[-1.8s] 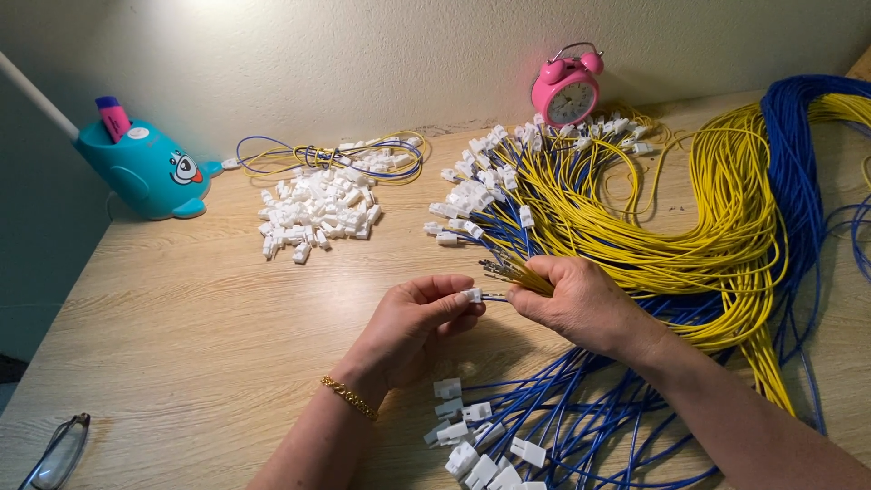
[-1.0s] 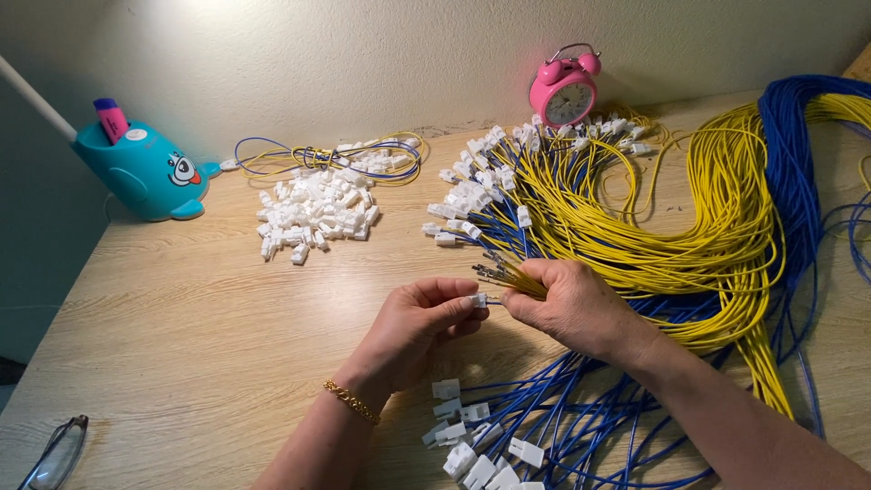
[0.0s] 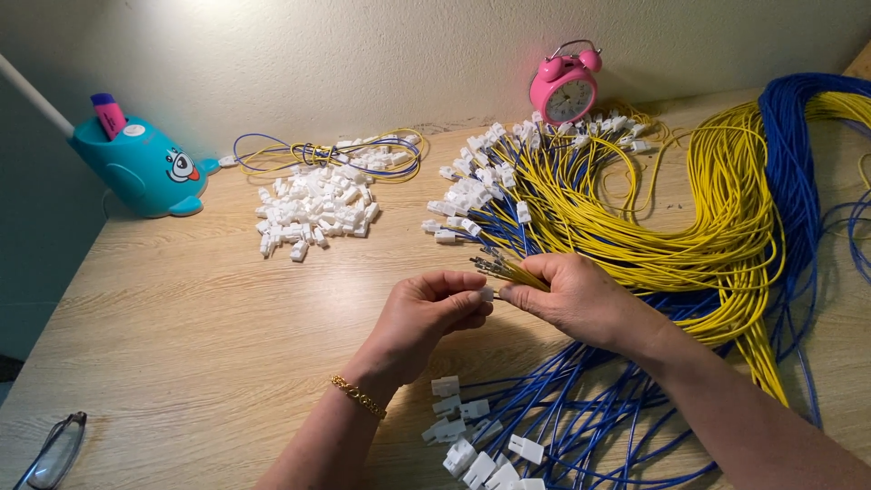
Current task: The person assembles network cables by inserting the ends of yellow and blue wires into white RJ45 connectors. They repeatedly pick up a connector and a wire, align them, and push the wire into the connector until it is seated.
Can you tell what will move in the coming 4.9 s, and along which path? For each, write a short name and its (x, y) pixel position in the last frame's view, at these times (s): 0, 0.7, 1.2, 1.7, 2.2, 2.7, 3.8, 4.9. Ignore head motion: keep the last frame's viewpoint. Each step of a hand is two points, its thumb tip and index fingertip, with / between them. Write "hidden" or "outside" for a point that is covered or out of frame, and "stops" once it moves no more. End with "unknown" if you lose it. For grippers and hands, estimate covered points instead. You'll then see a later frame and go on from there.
bunch of yellow wires with metal tips: (521, 275) (506, 314) (517, 266) (522, 279) (523, 317) (524, 306) (519, 282) (527, 273)
white connector on blue wire: (486, 294) (474, 293) (475, 293) (478, 289) (498, 276) (487, 281) hidden hidden
left hand: (483, 296)/(485, 280) (465, 303)/(469, 276) (514, 418)/(499, 411) (492, 369)/(494, 383) (488, 378)/(490, 375) (477, 357)/(477, 372) (480, 297)/(484, 306) (468, 297)/(484, 282)
right hand: (506, 295)/(518, 306) (499, 328)/(500, 340) (506, 285)/(521, 300) (502, 298)/(496, 304) (525, 357)/(515, 356) (525, 339)/(509, 341) (511, 295)/(518, 306) (510, 295)/(528, 301)

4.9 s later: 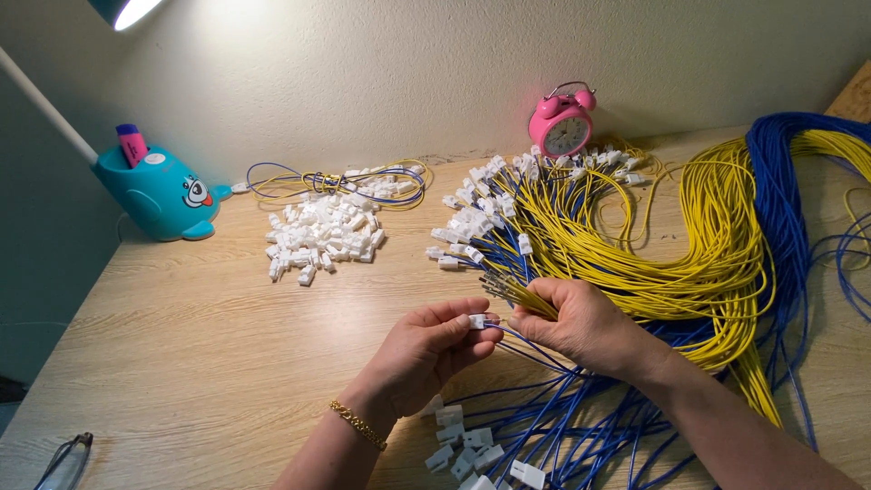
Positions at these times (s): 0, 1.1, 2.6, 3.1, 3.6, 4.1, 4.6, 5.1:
bunch of yellow wires with metal tips: (528, 298) (529, 301) (515, 313) (527, 294) (527, 300) (512, 330) (521, 313) (525, 299)
white connector on blue wire: (478, 321) (487, 327) (480, 338) (482, 337) (477, 339) (469, 346) (468, 347) hidden
white connector on blue wire: (431, 404) (431, 404) (431, 404) (431, 404) (431, 404) (431, 404) (443, 382) (468, 319)
left hand: (471, 321)/(487, 307) (481, 326)/(494, 311) (490, 310)/(489, 321) (489, 318)/(491, 312) (482, 312)/(481, 309) (430, 416)/(436, 382) (441, 387)/(442, 375) (471, 322)/(468, 306)
right hand: (512, 319)/(529, 326) (513, 323)/(526, 330) (498, 328)/(504, 346) (510, 310)/(517, 323) (503, 314)/(516, 327) (506, 353)/(510, 362) (502, 331)/(512, 342) (508, 317)/(517, 334)

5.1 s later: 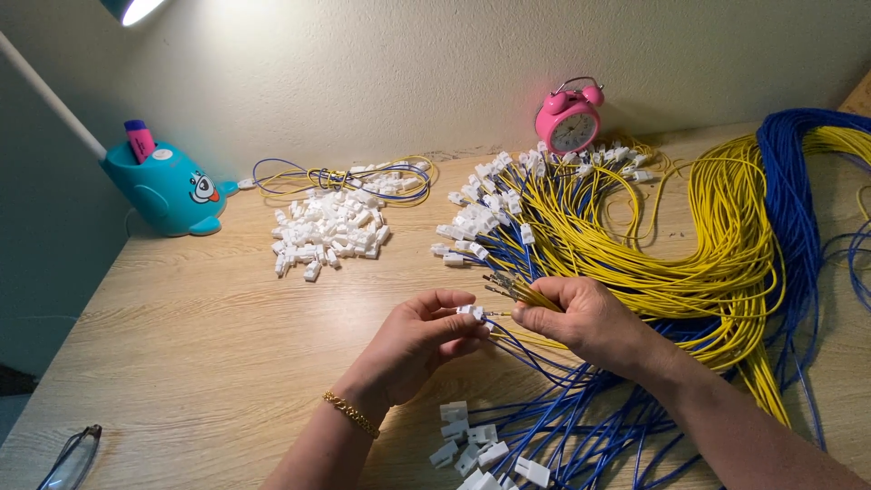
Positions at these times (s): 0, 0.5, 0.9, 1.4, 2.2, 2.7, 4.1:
bunch of yellow wires with metal tips: (531, 295) (534, 292) (532, 296) (530, 304) (527, 291) (519, 307) (525, 321)
white connector on blue wire: (474, 314) (482, 312) (486, 315) (492, 322) (484, 319) (487, 324) (498, 299)
left hand: (476, 317)/(473, 301) (475, 314)/(473, 303) (477, 315)/(476, 306) (485, 321)/(485, 313) (477, 321)/(471, 303) (486, 305)/(484, 307) (467, 396)/(464, 398)
right hand: (514, 313)/(523, 330) (515, 309)/(522, 322) (516, 313)/(543, 326) (511, 319)/(543, 332) (514, 305)/(513, 319) (506, 320)/(507, 331) (509, 334)/(517, 347)

